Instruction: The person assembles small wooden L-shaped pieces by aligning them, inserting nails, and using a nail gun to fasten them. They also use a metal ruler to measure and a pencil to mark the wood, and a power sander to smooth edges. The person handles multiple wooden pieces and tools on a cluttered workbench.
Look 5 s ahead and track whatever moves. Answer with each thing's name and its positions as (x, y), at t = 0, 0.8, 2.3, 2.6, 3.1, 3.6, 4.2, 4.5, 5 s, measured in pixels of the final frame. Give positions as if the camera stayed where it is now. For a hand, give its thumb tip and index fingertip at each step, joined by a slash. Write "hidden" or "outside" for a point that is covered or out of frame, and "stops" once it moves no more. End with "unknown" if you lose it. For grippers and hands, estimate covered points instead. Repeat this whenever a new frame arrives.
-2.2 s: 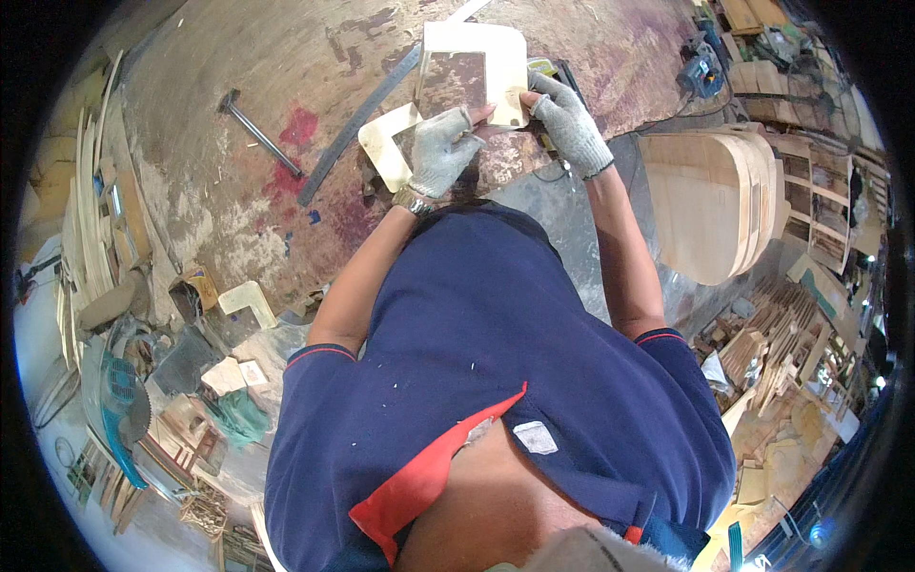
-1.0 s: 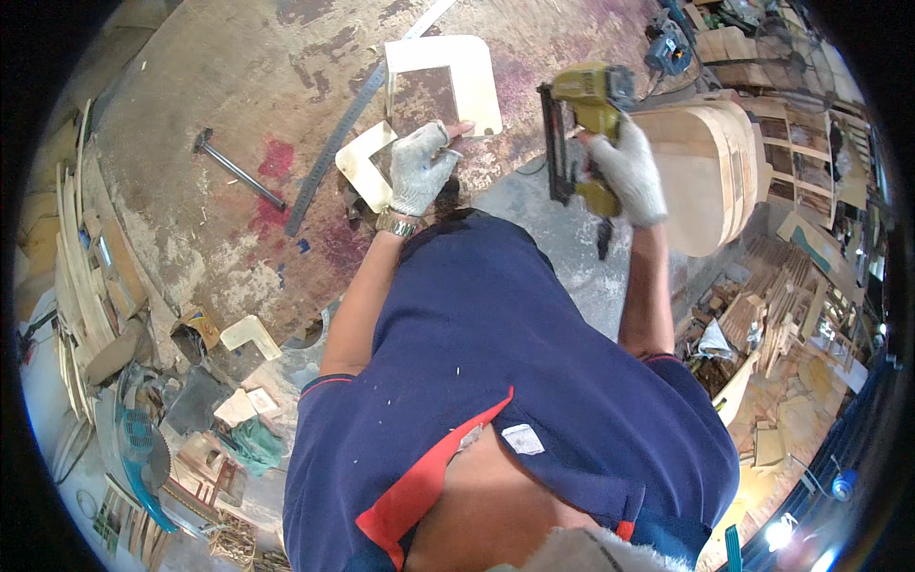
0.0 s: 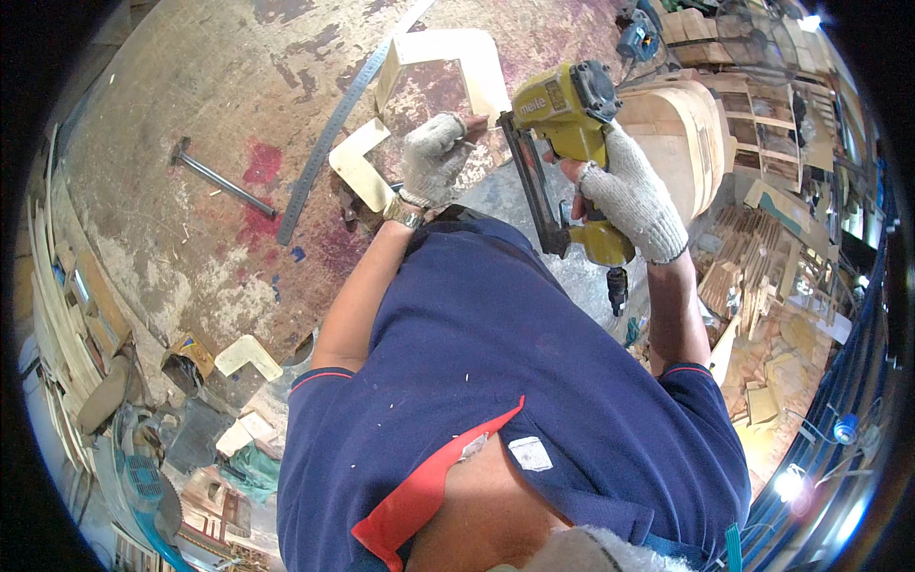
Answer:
assembled wooden L-shaped frame: (469, 53) (469, 50) (379, 46) (228, 154) (273, 225) (246, 288) (280, 244) (297, 242) (296, 246)
yellow-green nail gun: (572, 150) (565, 153) (583, 97) (494, 65) (490, 108) stops
long metal ruler: (347, 100) (347, 100) (347, 100) (347, 100) (385, 68) (348, 70) (410, 172) (382, 231) (383, 264)
left hand: (472, 142)/(483, 117) (483, 138)/(483, 112) (427, 135)/(404, 137) (326, 234)/(311, 214) (337, 269)/(304, 262) (267, 346)/(266, 327) (250, 299)/(249, 284) (265, 290)/(263, 276) (310, 329)/(308, 318)
right hand: (568, 165)/(566, 136) (560, 164)/(561, 133) (577, 93)/(576, 64) (502, 83)/(502, 52) (367, 95)/(353, 74) (365, 44)/(368, 37) (454, 76)/(456, 57) (428, 113)/(437, 97) (436, 123)/(448, 98)

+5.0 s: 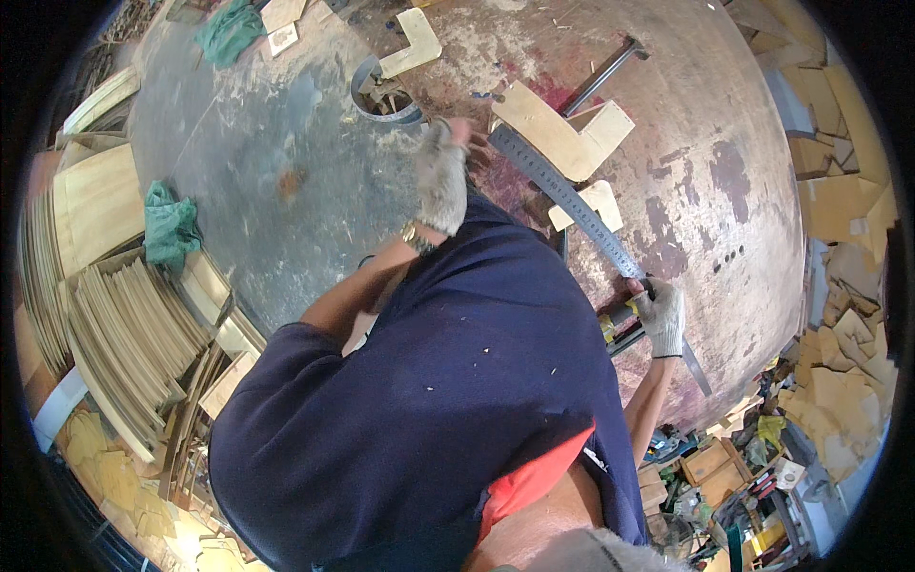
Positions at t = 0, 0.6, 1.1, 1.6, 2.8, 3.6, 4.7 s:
long metal ruler: (608, 243) (534, 224) (616, 207) (654, 199) (685, 233) (672, 235) (669, 226)
left hand: (468, 128)/(474, 127) (497, 131)/(489, 110) (492, 124)/(489, 105) (491, 126)/(488, 110) (484, 120)/(480, 104) stops

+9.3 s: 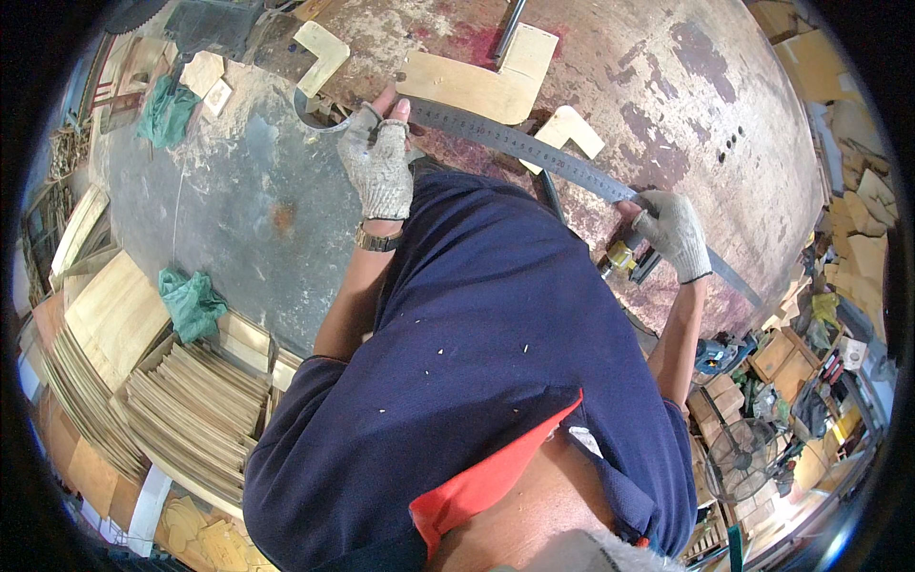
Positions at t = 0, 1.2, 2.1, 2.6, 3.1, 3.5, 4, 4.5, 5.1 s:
assembled wooden L-shaped frame: (483, 90) (498, 118) (497, 92) (515, 131) (553, 110) (553, 110) (551, 144) (566, 150) (570, 154)
long metal ruler: (583, 174) (587, 193) (598, 210) stops
blue and silver pen: hidden hidden hidden (726, 106) (509, 136) (632, 160) (681, 213) (611, 207) (609, 207)
small blue pen cap: hidden hidden hidden hidden (485, 115) (482, 87) (471, 62) (484, 47) (490, 50)
left hand: (404, 104)/(396, 88) (410, 95)/(404, 83) (409, 81)/(418, 64) (419, 99)/(399, 71) (489, 119)/(514, 128) (484, 106)/(480, 101) (465, 68)/(472, 82) (471, 56)/(487, 74) (480, 55)/(498, 80)
right hand: (618, 206)/(635, 214) (608, 207)/(617, 203) (796, 264)/(805, 256) (668, 153)/(661, 140) (510, 154)/(510, 154) (628, 176)/(629, 169) (654, 191)/(643, 169) (552, 185)/(561, 183) (567, 184)/(570, 187)

